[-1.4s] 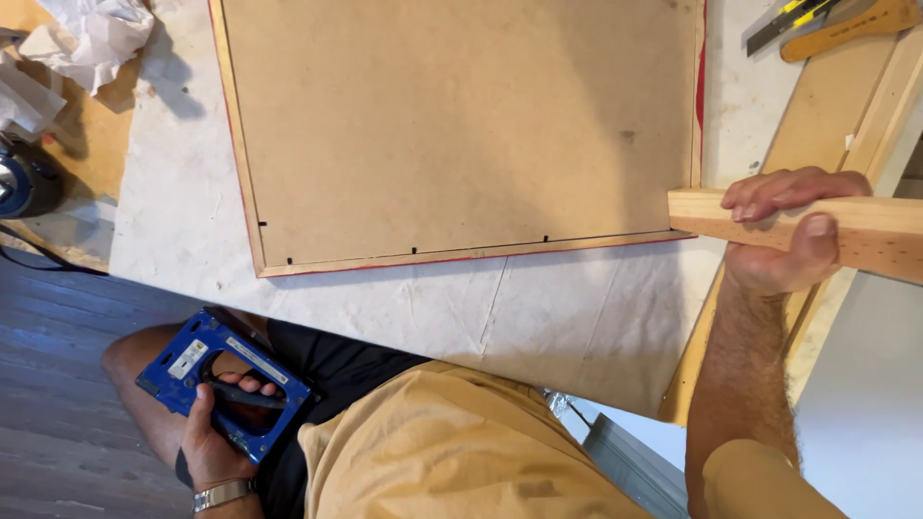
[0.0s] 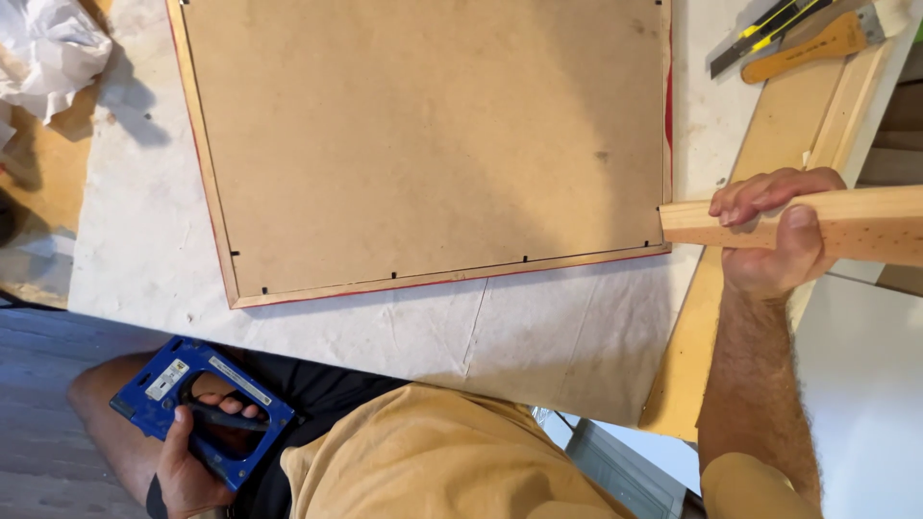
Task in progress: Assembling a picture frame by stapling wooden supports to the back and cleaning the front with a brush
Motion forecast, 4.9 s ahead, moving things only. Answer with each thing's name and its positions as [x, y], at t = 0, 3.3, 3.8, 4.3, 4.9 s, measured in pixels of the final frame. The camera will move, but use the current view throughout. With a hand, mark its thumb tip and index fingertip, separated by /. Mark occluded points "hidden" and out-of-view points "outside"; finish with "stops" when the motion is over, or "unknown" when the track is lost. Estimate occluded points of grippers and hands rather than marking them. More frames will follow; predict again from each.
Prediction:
blue staple gun: [205, 411] [217, 404] [203, 407] [194, 473] [296, 313]
wooden block: [800, 223] hidden outside [172, 247] outside
left hand: [179, 406]/[214, 398] [196, 398]/[224, 392] [178, 415]/[216, 403] [163, 496]/[202, 474] [321, 414]/[236, 328]

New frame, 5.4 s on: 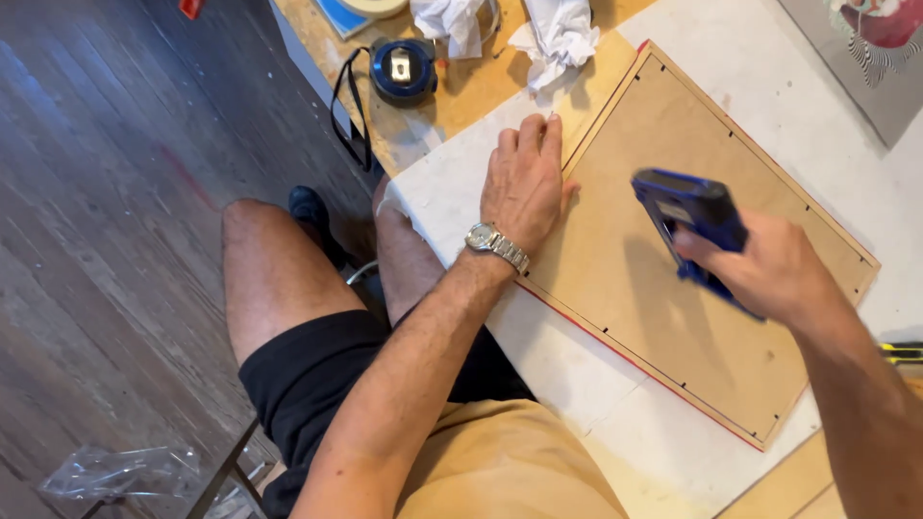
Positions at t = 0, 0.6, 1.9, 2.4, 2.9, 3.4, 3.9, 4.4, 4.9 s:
blue staple gun: [695, 238] [639, 192] [718, 297] [709, 287] [785, 313] [700, 288] [734, 311] [839, 334] [883, 347]
wooden block: [577, 115] [563, 115] [580, 111] [581, 130] outside [871, 367] [880, 348] [895, 367] [903, 364]
left hand: [576, 188]/[554, 116] [573, 185]/[544, 121] [580, 163]/[547, 105] [560, 177]/[531, 153] [815, 399]/[788, 388] [739, 301]/[679, 283] [724, 338]/[733, 315] [836, 360]/[817, 323] [893, 370]/[865, 323]
right hand: [681, 239]/[692, 243] [635, 195]/[666, 208] [715, 291]/[712, 300] [691, 272]/[698, 301] [870, 398]/[903, 385] [840, 364]/[865, 354] [854, 340]/[872, 333] [856, 348]/[872, 353] [865, 353]/[879, 359]

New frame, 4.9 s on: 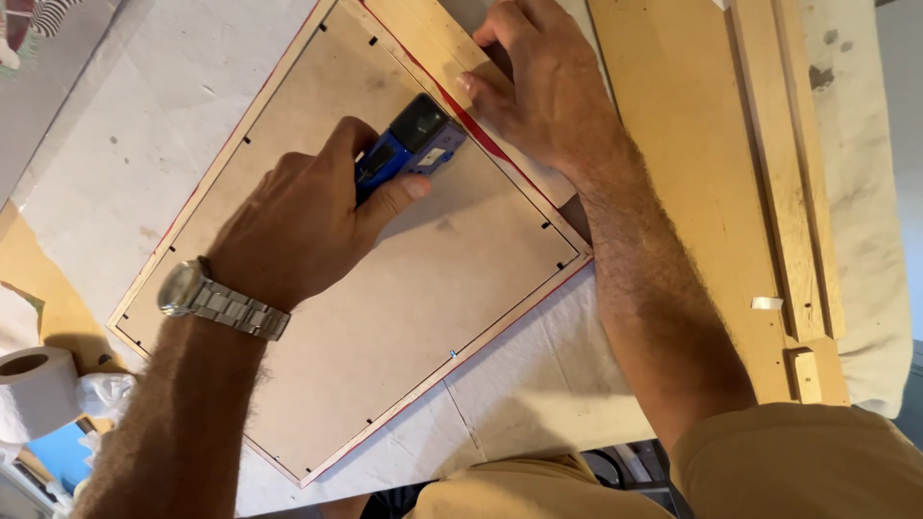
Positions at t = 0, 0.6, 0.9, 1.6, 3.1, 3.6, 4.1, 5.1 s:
blue staple gun: [404, 156] [428, 156] [419, 155] [420, 144] hidden outside [270, 499] [240, 504]
wooden block: [461, 79] [468, 78] [459, 73] [465, 76] [449, 153] [458, 146] [355, 101] [100, 174]
red picture frame: [353, 238] [353, 238] [353, 238] [353, 238] [353, 238] [353, 238] [353, 238] [379, 240]
left hand: [423, 182]/[373, 164] [455, 185]/[392, 169] [443, 187]/[387, 171] [444, 170]/[383, 163] unknown
right hand: [472, 79]/[488, 50] [467, 75]/[489, 54] [475, 76]/[489, 49] [474, 81]/[482, 52] [481, 138]/[470, 40] [495, 124]/[479, 23] [469, 82]/[444, 7] [575, 197]/[604, 172]

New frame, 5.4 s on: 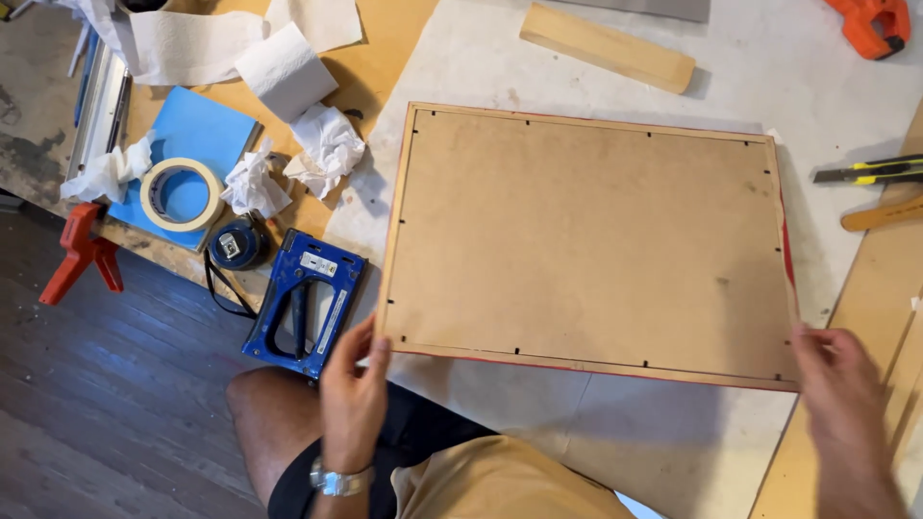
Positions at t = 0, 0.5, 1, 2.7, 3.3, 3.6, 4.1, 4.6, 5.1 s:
red picture frame: [588, 242] [633, 140] [658, 226] hidden [587, 274] stops
wooden-handled brush: [887, 213] [887, 213] [887, 213] [887, 213] [887, 213] [887, 213] [887, 213] [906, 234] outside
left hand: [385, 342]/[376, 316] [359, 104]/[349, 61] [342, 162]/[389, 147] [315, 461]/[288, 442] [299, 439]/[272, 425] [298, 441]/[271, 427] [428, 400]/[407, 364] [443, 404]/[407, 351] [428, 402]/[404, 360]

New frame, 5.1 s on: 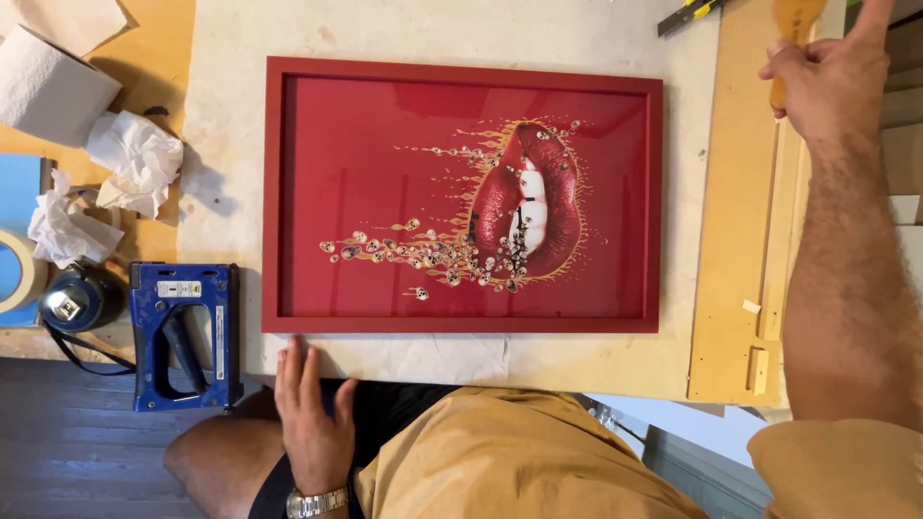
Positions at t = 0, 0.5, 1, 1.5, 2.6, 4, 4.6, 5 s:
wooden-handled brush: [793, 29] [699, 77] [720, 94] [728, 43] [542, 152] [286, 213] [255, 194] [419, 158]
left hand: [349, 384]/[307, 353] [245, 437]/[219, 436] [234, 427]/[212, 426] [233, 433]/[210, 432] [234, 439]/[195, 447] stops
right hand: [780, 44]/outside [682, 82]/[684, 60] [684, 113]/[679, 110] [702, 67]/[692, 48] [579, 182]/[573, 186] [312, 221]/[359, 230] [316, 348]/[348, 364] [480, 180]/[475, 188]

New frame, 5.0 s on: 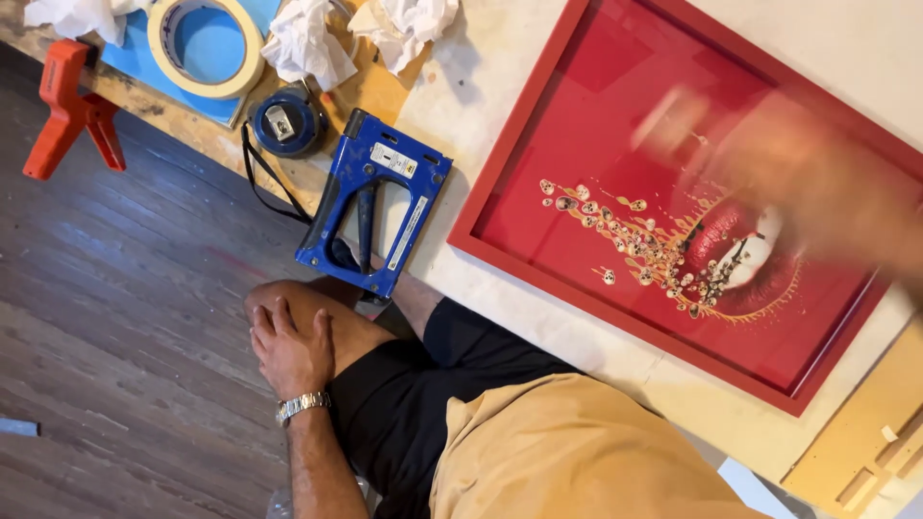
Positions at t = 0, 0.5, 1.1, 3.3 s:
wooden-handled brush: [689, 130] [683, 395] [838, 252] outside
left hand: [323, 313]/[279, 300] [322, 310]/[279, 298] [322, 312]/[279, 299] [268, 304]/[251, 294]
right hand: [741, 184]/[723, 188] [686, 356]/[662, 372] [817, 273]/[780, 262] outside

